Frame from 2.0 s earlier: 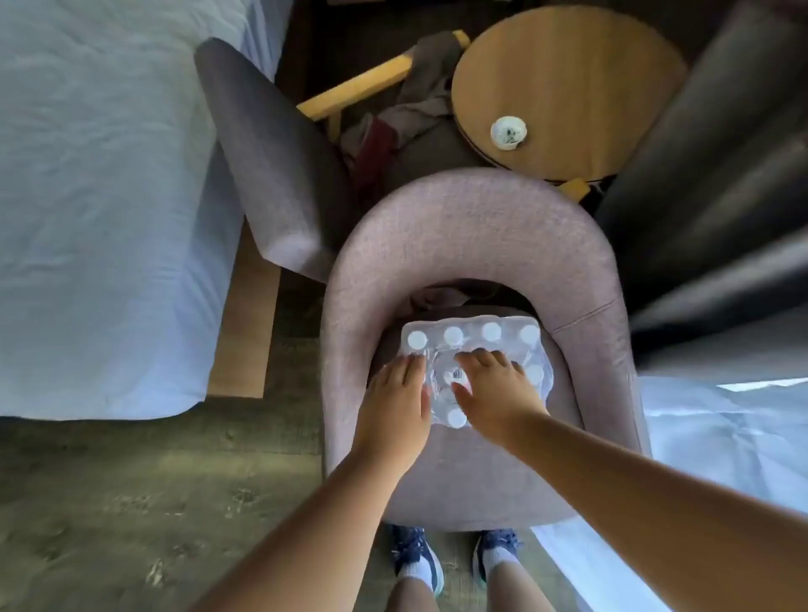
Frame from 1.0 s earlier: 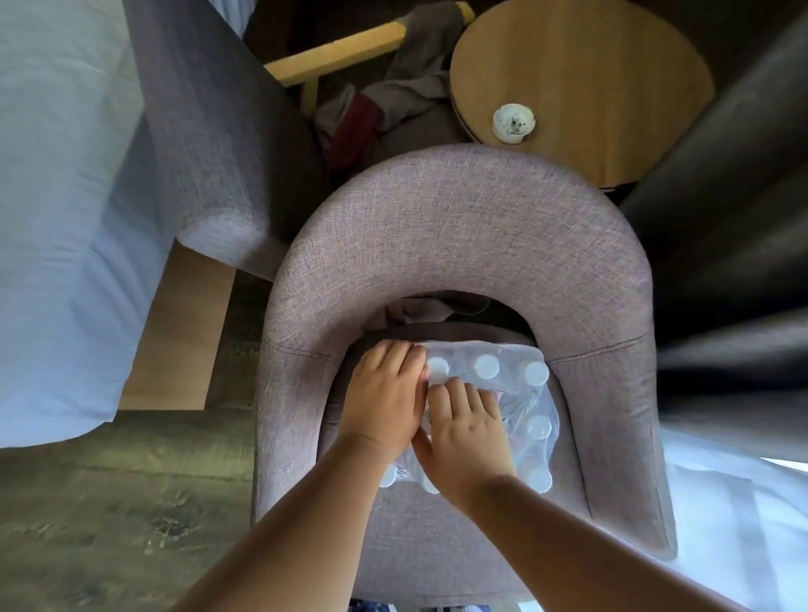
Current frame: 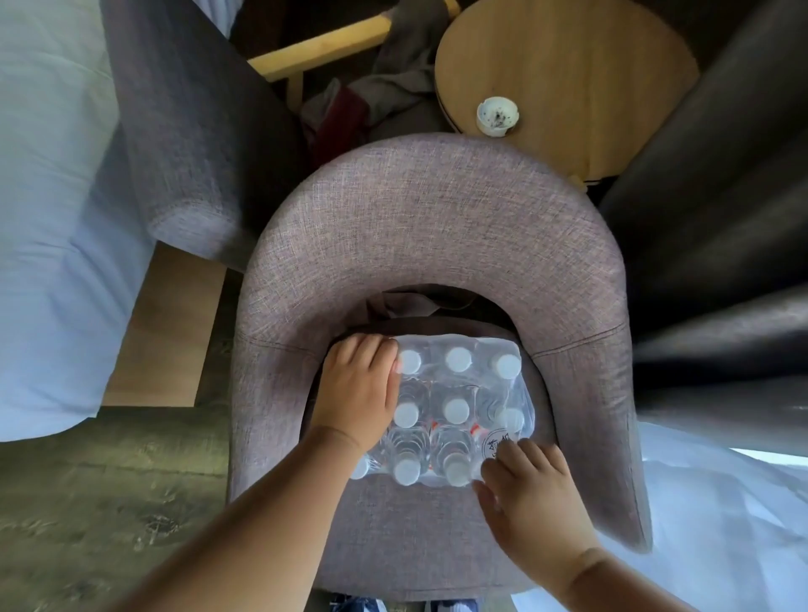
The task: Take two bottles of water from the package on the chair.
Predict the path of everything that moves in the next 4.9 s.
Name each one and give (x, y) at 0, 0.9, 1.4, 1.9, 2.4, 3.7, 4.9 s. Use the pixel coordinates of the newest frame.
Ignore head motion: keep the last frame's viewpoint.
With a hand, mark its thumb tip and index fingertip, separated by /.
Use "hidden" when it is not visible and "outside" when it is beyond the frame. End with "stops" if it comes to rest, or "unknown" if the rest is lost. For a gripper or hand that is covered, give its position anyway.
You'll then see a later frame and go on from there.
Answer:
clear water bottle with red and white label: (408, 418) (408, 424) (414, 367) (429, 365) (430, 357) (390, 358) (405, 380)
clear water bottle with red and white label: (454, 415) (454, 415) (454, 415) (454, 415) (454, 415) hidden (470, 381)
left hand: (389, 358)/(385, 355) (385, 354)/(387, 349) (385, 358)/(388, 350) (420, 397)/(422, 318) (442, 404)/(433, 343) (417, 399)/(409, 360) (426, 425)/(422, 382)
right hand: (484, 477)/(498, 487) (414, 442)/(407, 422) (419, 357)/(434, 347) (441, 344)/(442, 329) (436, 327)/(447, 313) (466, 456)/(454, 416) (464, 307)/(465, 308)

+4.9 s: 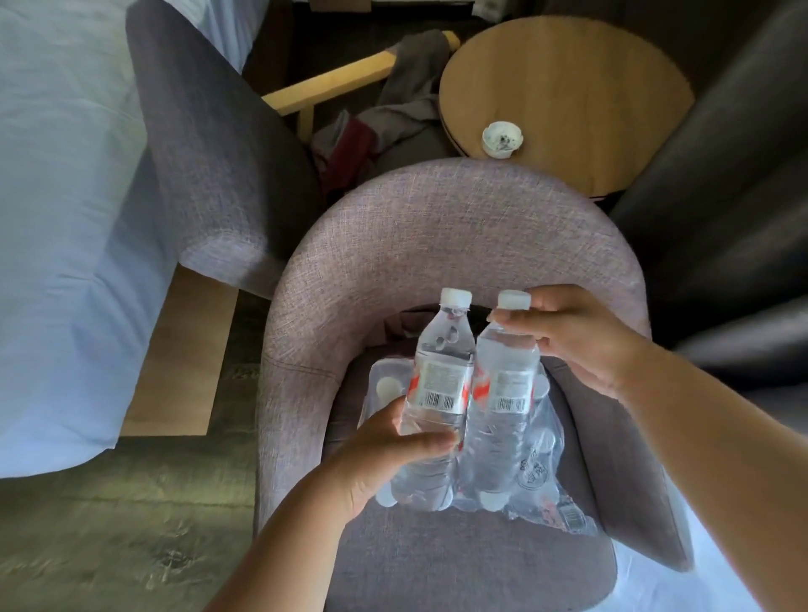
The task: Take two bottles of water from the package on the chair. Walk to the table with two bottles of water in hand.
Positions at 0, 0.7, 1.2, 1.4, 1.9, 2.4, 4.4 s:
clear water bottle with red and white label: (437, 397) (452, 404) (437, 392) (435, 388) (444, 382) hidden hidden
clear water bottle with red and white label: (502, 396) (515, 393) (495, 389) (494, 384) (513, 379) hidden hidden
left hand: (463, 443)/(452, 399) (470, 447)/(466, 405) (463, 433)/(456, 395) (466, 428)/(454, 394) (487, 429)/(475, 391) unknown
right hand: (495, 323)/(493, 324) (500, 428)/(513, 433) (470, 409)/(486, 378) (465, 407)/(469, 388) (484, 412)/(483, 391) unknown

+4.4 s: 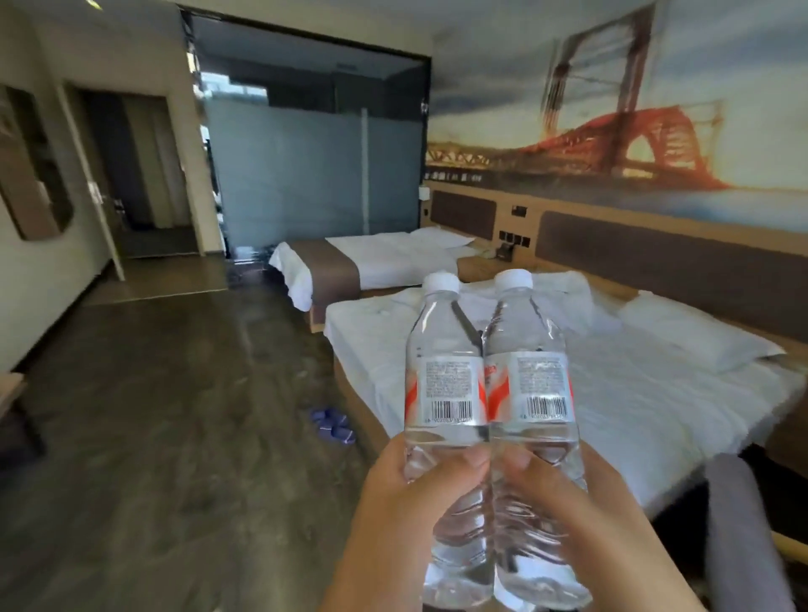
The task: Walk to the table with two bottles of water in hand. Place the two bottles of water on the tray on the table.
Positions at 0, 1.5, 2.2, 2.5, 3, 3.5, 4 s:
clear water bottle with red and white label: (446, 423) outside outside outside outside outside outside
clear water bottle with red and white label: (530, 420) outside outside outside outside outside outside
left hand: (534, 511)/(501, 457) outside unknown
right hand: (477, 477)/(483, 430) outside unknown

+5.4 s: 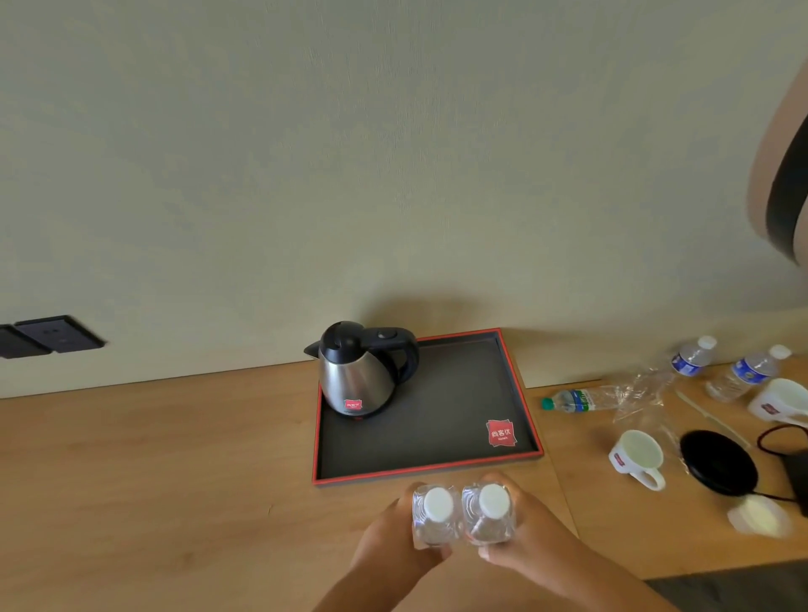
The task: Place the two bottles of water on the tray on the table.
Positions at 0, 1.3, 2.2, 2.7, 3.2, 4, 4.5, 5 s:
clear water bottle with red and white label: (436, 517) (445, 516) (445, 519) (448, 527) (459, 418) (467, 295) (466, 301) (464, 327)
clear water bottle with red and white label: (489, 514) (476, 520) (475, 521) (490, 506) (496, 402) (488, 307) (487, 311) (489, 314)
left hand: (450, 551)/(439, 493) (435, 502)/(431, 492) (446, 508)/(433, 505) (435, 492)/(426, 497) (452, 384)/(449, 393) (464, 295)/(461, 298) (466, 295)/(462, 295) (460, 291)/(451, 299)
right hand: (488, 555)/(477, 500) (472, 510)/(473, 496) (467, 520)/(474, 492) (486, 490)/(497, 480) (497, 382)/(503, 372) (491, 291)/(497, 286) stops

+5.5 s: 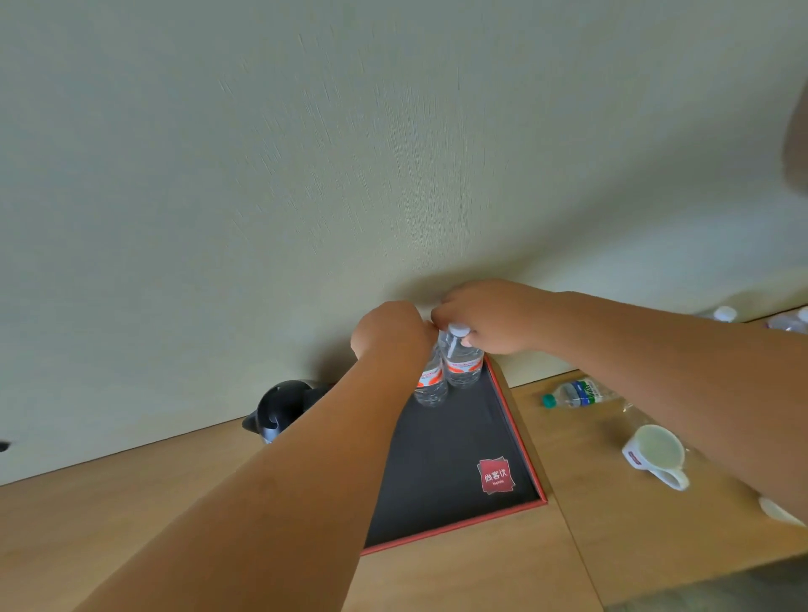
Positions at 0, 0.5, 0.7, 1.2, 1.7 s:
left hand: (420, 321)/(410, 339) (436, 346)/(412, 326) (435, 351)/(425, 334) (426, 333)/(415, 330) (432, 335)/(414, 332)
right hand: (469, 325)/(452, 330) (462, 325)/(462, 321) (468, 326)/(467, 329) (472, 317)/(472, 321) (471, 325)/(465, 321)

